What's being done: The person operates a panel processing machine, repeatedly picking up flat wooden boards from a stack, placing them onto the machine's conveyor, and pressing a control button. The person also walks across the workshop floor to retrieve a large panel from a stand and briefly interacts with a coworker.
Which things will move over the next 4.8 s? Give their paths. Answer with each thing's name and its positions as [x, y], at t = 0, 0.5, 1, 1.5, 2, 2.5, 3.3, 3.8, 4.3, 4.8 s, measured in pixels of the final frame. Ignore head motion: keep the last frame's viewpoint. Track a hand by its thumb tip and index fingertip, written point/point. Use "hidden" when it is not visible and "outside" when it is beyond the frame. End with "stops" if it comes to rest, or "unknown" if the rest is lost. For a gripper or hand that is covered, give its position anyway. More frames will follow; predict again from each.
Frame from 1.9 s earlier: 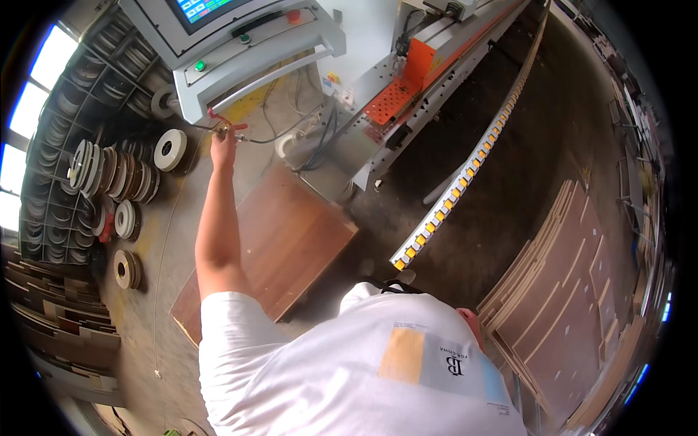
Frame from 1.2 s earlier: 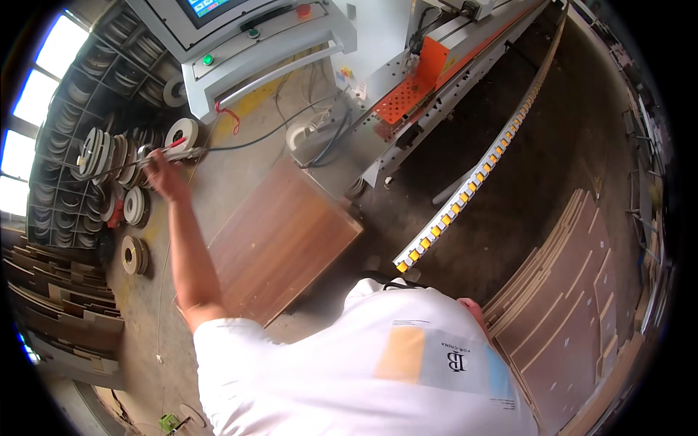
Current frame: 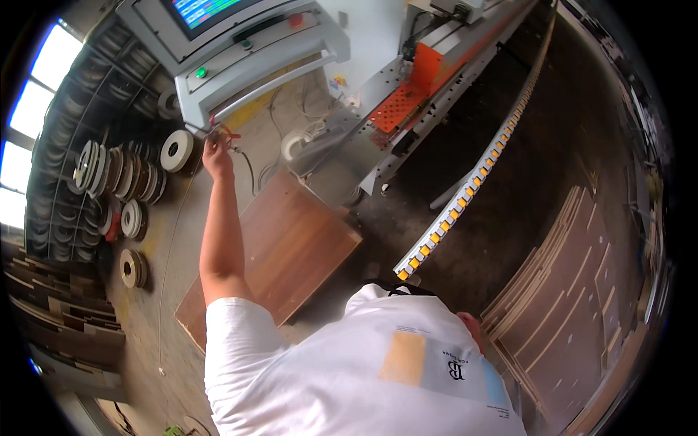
small square brown board: hidden [607, 279] [607, 279] [607, 279] [607, 276] [616, 266] [596, 245] [509, 216] [419, 179] [400, 161]
left hand: [223, 133]/[221, 128] [286, 147]/[280, 150] [527, 222]/[524, 224] [571, 255]/[566, 257] [595, 264]/[593, 265] [611, 253]/[608, 253] [564, 240]/[558, 235] [465, 227]/[465, 227] [381, 195]/[390, 194] [371, 172]/[379, 173]
right hand: [458, 317]/[458, 315] [455, 324]/[453, 323] [509, 310]/[505, 310] [474, 344]/[473, 341] [529, 311]/[523, 311] [510, 317]/[505, 316] [604, 241]/[616, 228] [540, 256]/[542, 254] [499, 291]/[501, 287] [506, 273]/[506, 269]

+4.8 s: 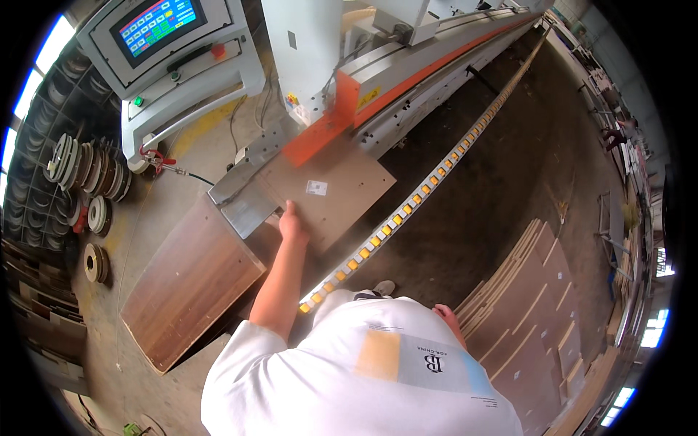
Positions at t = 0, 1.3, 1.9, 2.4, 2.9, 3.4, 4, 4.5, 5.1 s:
small square brown board: [325, 190] [419, 57] stops
left hand: [289, 200]/[300, 201] [150, 55]/[144, 45] [236, 97]/[233, 96] [379, 269]/[381, 265] [446, 255]/[445, 251] [480, 210]/[477, 211] [525, 188]/[520, 190] [487, 141]/[483, 143] [513, 122]/[511, 124]
right hand: [433, 311]/[435, 306] [426, 309]/[428, 309] [420, 309]/[420, 309] [416, 308]/[415, 306] [456, 293]/[452, 294] [446, 302]/[444, 299] [502, 256]/[500, 256] [553, 206]/[550, 208] [561, 178]/[559, 181]

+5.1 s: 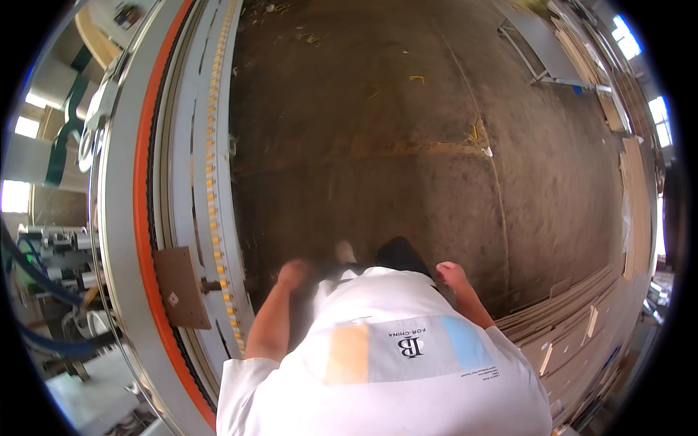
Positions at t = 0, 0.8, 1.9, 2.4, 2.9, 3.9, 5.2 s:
left hand: [302, 268]/[302, 268] [325, 151]/[324, 153] [336, 48]/[336, 52] [356, 15]/[356, 19] outside outside outside/[478, 0]
right hand: [436, 268]/[435, 270] [441, 106]/[439, 109] [430, 55]/[429, 58] [431, 16]/[431, 20] [425, 3]/[422, 5] outside/[431, 3] [512, 42]/[510, 44]

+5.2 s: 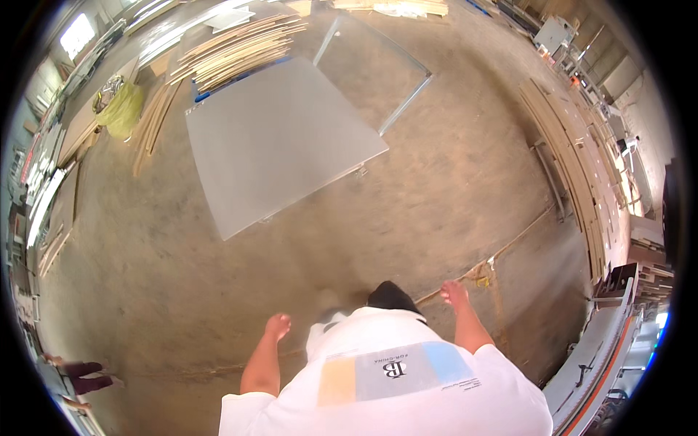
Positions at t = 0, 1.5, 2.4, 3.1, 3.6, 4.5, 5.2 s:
gray flatbed cart with metal handle: [278, 142] [277, 116] [192, 151] [128, 197] [95, 231] [66, 284] [56, 306]
left hand: [289, 320]/[290, 322] [326, 205]/[329, 208] [282, 243]/[284, 240] [248, 265]/[250, 264] [173, 284]/[180, 285] [131, 333]/[135, 334] [106, 343]/[110, 344]
right hand: [443, 288]/[441, 288] [423, 74]/[435, 82] [317, 96]/[334, 100] [206, 132]/[221, 133] [148, 185]/[159, 175] [88, 256]/[96, 248] [70, 288]/[75, 282]

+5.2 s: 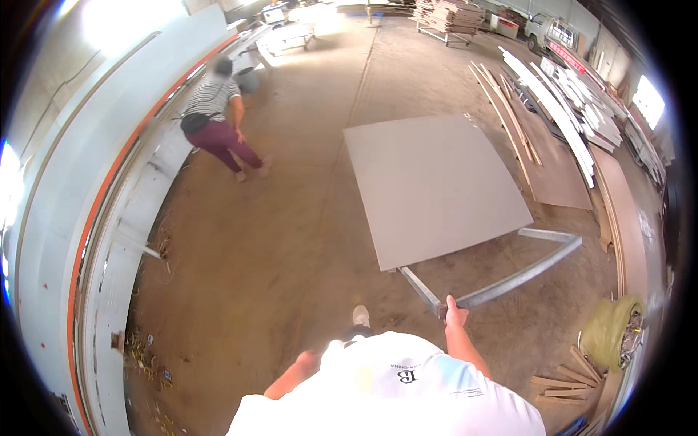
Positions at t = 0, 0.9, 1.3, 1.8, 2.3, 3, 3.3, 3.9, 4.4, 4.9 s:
gray flatbed cart with metal handle: [434, 185] [420, 96] [403, 75] [394, 58] [393, 46] [396, 32] [401, 26] [399, 25] [401, 17] [398, 16]
left hand: [318, 358]/[317, 355] [360, 214]/[359, 215] [383, 177]/[380, 182] [400, 105]/[399, 109] [436, 68]/[435, 72] [441, 49]/[437, 51] [435, 44]/[432, 45] [433, 39]/[431, 41] [427, 28]/[424, 30] [421, 24]/[417, 26]
right hand: [447, 296]/[453, 304] [443, 160]/[455, 173] [452, 118]/[458, 126] [448, 88]/[455, 94] [444, 71]/[449, 76] [484, 84]/[486, 87] [481, 76]/[481, 78] [465, 46]/[465, 47] [458, 43]/[459, 44] [442, 29]/[443, 30]

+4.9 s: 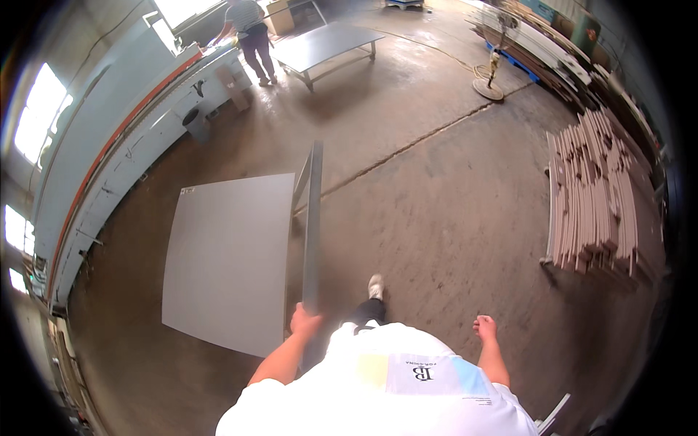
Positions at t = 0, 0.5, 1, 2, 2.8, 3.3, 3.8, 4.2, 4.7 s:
gray flatbed cart with metal handle: [229, 259] [242, 219] [261, 190] [285, 107] [267, 206] stops
left hand: [321, 316]/[306, 307] [334, 290]/[317, 282] [371, 223]/[352, 224] [340, 81]/[327, 80] [333, 73]/[331, 77] [325, 88]/[326, 92] [286, 72]/[285, 75] [288, 85]/[289, 89] [279, 63]/[279, 67]
right hand: [479, 317]/[477, 319] [466, 247]/[466, 250] [441, 171]/[441, 174] [420, 88]/[421, 91] [387, 60]/[390, 63] [355, 53]/[358, 56] [326, 47]/[329, 50] [303, 52]/[306, 55] [288, 55]/[290, 57]

